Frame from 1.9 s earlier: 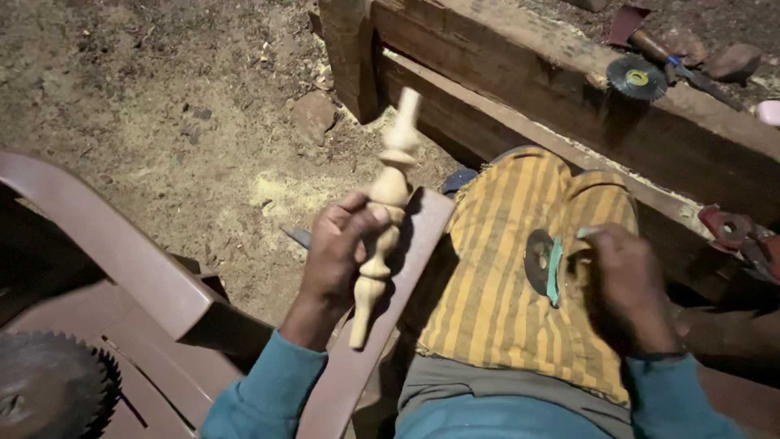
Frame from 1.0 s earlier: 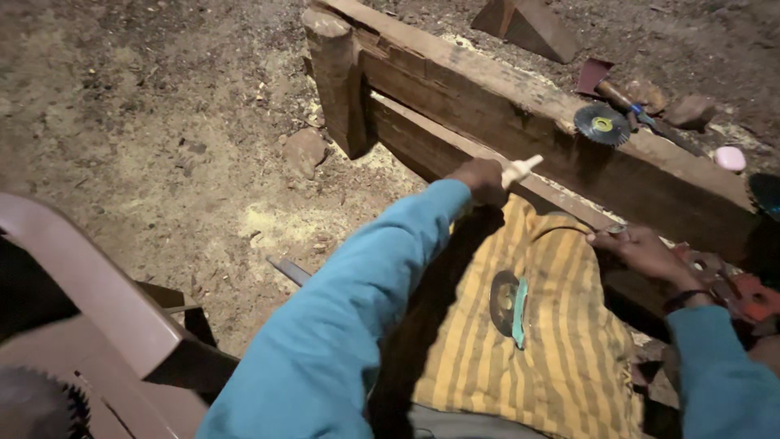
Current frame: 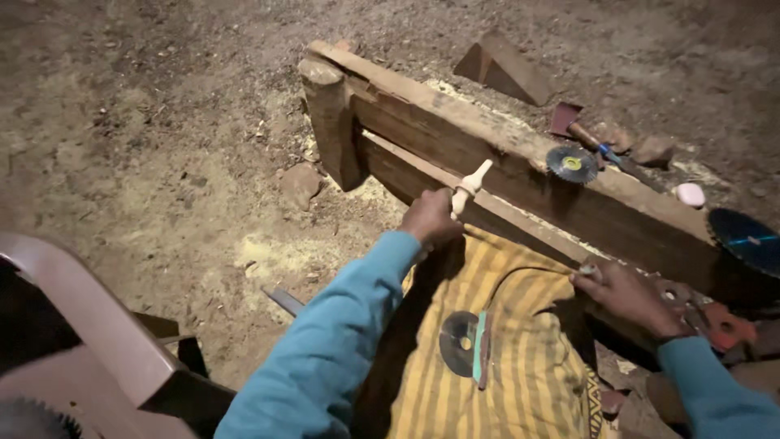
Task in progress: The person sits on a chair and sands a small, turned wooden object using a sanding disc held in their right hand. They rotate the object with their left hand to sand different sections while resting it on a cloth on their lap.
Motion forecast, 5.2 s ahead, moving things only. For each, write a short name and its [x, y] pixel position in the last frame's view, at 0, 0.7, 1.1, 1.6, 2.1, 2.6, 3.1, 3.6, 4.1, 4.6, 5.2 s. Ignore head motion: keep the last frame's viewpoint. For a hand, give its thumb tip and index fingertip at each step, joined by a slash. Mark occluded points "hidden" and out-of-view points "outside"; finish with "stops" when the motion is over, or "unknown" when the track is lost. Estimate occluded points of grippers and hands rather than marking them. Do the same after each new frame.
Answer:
turned wooden spindle: [448, 213] [527, 339] [448, 370] [449, 381] [435, 368] [427, 379] [427, 385] [421, 383] [433, 385] [430, 397] [403, 418]
curled green-backed sandpaper piece: [587, 271] [599, 270] [609, 279] [661, 291] [612, 292] [544, 276] [458, 255] [477, 242] [494, 231] [443, 204] [388, 193]
yellow striped cloth: [494, 341] [497, 351] [499, 351] [514, 352] [496, 359] [464, 383] [436, 375] [423, 371] [445, 370] [431, 349] [266, 377]
grey abrasive disc: [463, 343] [461, 338] [459, 336] [459, 353] [442, 340] [431, 346] [432, 354] [421, 355] [438, 356] [435, 374] [383, 394]
folded red and green sandpaper strip: [480, 349] [488, 340] [492, 335] [484, 338] [476, 340] [468, 342] [455, 350] [445, 348] [446, 347] [449, 359] [415, 372]
left hand: [461, 225]/[453, 202] [512, 370]/[516, 312] [471, 395]/[458, 346] [473, 414]/[465, 352] [457, 401]/[429, 354] [449, 408]/[434, 360] [442, 418]/[424, 366] [439, 418]/[437, 361] [451, 415]/[435, 356] [451, 428]/[436, 379] [400, 418]/[405, 366]
right hand: [576, 277]/[587, 276] [583, 282]/[595, 287] [596, 290]/[596, 287] [629, 295]/[627, 295] [595, 307]/[620, 313] [454, 277]/[462, 255] [461, 267]/[468, 253] [449, 257]/[463, 243] [465, 244]/[497, 227] [439, 215]/[456, 213] [351, 230]/[358, 224]

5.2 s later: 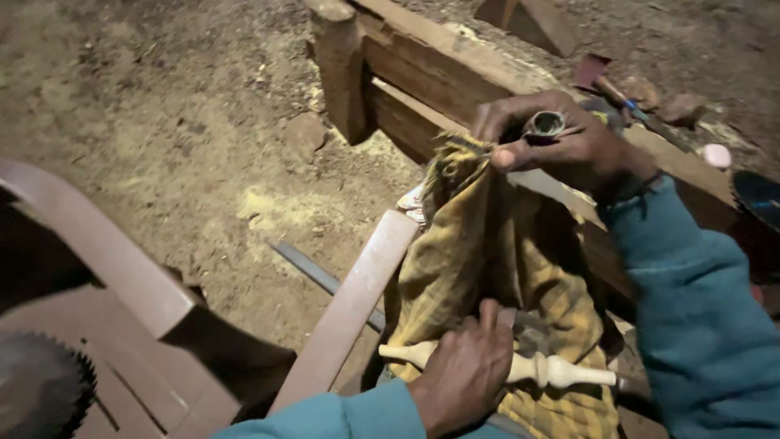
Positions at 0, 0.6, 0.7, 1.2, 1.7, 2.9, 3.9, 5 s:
turned wooden spindle: [497, 365] [494, 347] [494, 334] [409, 243] [407, 264] stops
curled green-backed sandpaper piece: [546, 124] [563, 165] [622, 176] [540, 172] [446, 224] [414, 240] stops
yellow striped cloth: [494, 293] [530, 312] stops
grey abrasive disc: [526, 332] [510, 313] [507, 305] [549, 349] stops
folded red and green sandpaper strip: [505, 322] [483, 298] [483, 288] [496, 328] hidden hidden hidden hidden
left hand: [492, 365]/[498, 315] [512, 368]/[481, 316] [514, 353]/[485, 312] [428, 249]/[397, 215] [434, 263]/[404, 230] [426, 277]/[413, 233] [425, 270]/[415, 223] [423, 268]/[412, 221]
right hand: [498, 164]/[495, 160] [530, 172]/[522, 145] [572, 183]/[571, 164] [571, 170]/[534, 183] [456, 242]/[455, 218] [429, 256]/[423, 229] stops

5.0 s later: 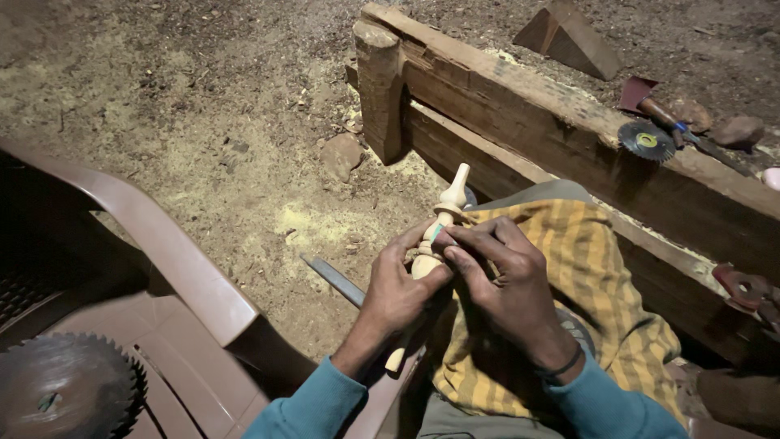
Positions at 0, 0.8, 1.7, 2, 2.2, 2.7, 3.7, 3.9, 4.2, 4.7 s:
curled green-backed sandpaper piece: [440, 234] [439, 234] [438, 225] [440, 223] [441, 239] [450, 242] [453, 246] [447, 232] [445, 228] [455, 240]
left hand: [447, 269]/[435, 223] [447, 267]/[438, 225] [447, 274]/[434, 226] [446, 270]/[430, 225] [447, 274]/[432, 225] [448, 280]/[435, 232] stops

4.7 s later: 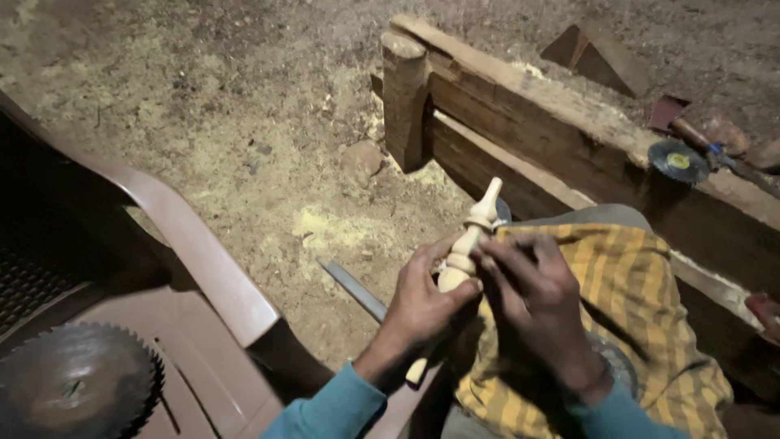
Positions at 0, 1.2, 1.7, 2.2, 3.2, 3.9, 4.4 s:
turned wooden spindle: [453, 278] [450, 271] [425, 258] [444, 237] [481, 99] [394, 266] [340, 289]
curled green-backed sandpaper piece: [479, 248] [527, 204] [504, 278] [524, 295] [580, 344] [697, 297] [769, 285]
yellow striped cloth: [589, 329] [589, 329] [589, 329] [580, 340] [586, 312] [558, 340] [550, 332]
left hand: [475, 287]/[460, 235] [472, 280]/[461, 232] [436, 252]/[439, 231] [471, 228]/[444, 213] [488, 109]/[515, 53] [441, 288]/[424, 262] [365, 326]/[358, 285]
right hand: [483, 259]/[482, 236] [547, 217]/[541, 208] [494, 287]/[528, 288] [454, 381]/[471, 380] [521, 351]/[505, 349] [666, 302]/[658, 290] [731, 287]/[743, 308]

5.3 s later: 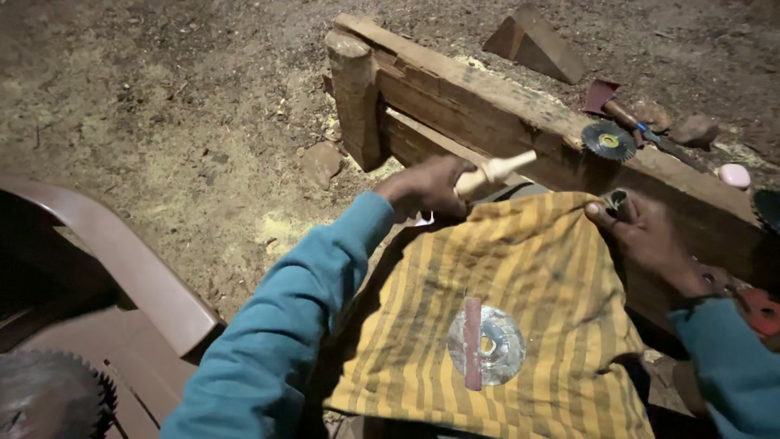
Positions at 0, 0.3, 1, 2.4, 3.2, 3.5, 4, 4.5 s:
turned wooden spindle: [457, 188] [464, 128] [401, 256] [384, 268] [382, 272] stops
curled green-backed sandpaper piece: [622, 202] [622, 180] [646, 172] [395, 229] [456, 242] [459, 238] [421, 233] [405, 243]
yellow striped cloth: [494, 323] [506, 295] [491, 305] stops
left hand: [464, 213]/[474, 184] [470, 148]/[473, 113] [416, 239]/[406, 223] [405, 277]/[394, 211] [401, 280]/[391, 211] [401, 280]/[391, 209] [400, 281]/[392, 213] [407, 283]/[394, 216]
right hand: [592, 212]/[607, 222] [597, 187]/[608, 197] [655, 178]/[640, 189] [407, 235]/[406, 220] [472, 236]/[465, 233] [475, 231]/[460, 226] [432, 256]/[428, 229] [418, 278]/[397, 237]

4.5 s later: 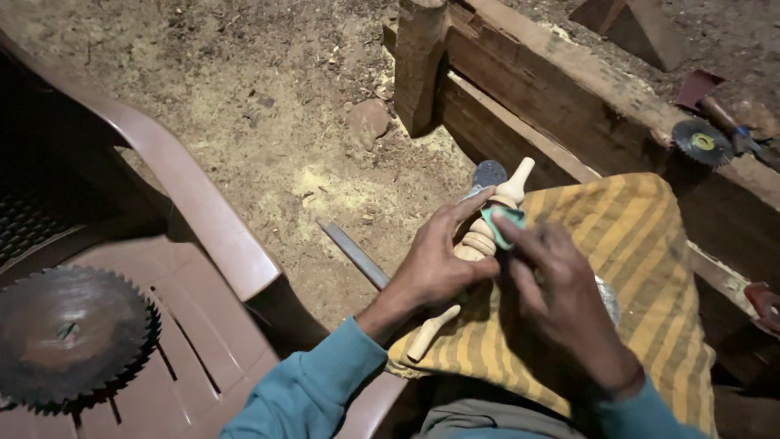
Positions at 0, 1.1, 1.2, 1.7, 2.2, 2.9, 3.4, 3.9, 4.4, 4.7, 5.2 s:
curled green-backed sandpaper piece: [503, 223] [511, 222] [509, 203] [510, 211] [510, 241] [512, 234] [509, 222] [518, 252] [512, 232] [511, 225] [506, 225]
left hand: [497, 266]/[486, 190] [493, 265]/[489, 194] [495, 259]/[491, 187] [500, 266]/[500, 190] [494, 269]/[489, 197] [490, 271]/[493, 198] [495, 277]/[496, 202] [496, 279]/[498, 201] [497, 270]/[502, 190] stops
right hand: [512, 264]/[497, 215] [518, 252]/[494, 214] [519, 254]/[497, 216] [521, 250]/[499, 212] [522, 266]/[498, 225] [522, 280]/[498, 232] [524, 266]/[501, 228] [526, 276]/[503, 232] [522, 261]/[502, 217] [512, 253]/[502, 215] [512, 256]/[504, 212]

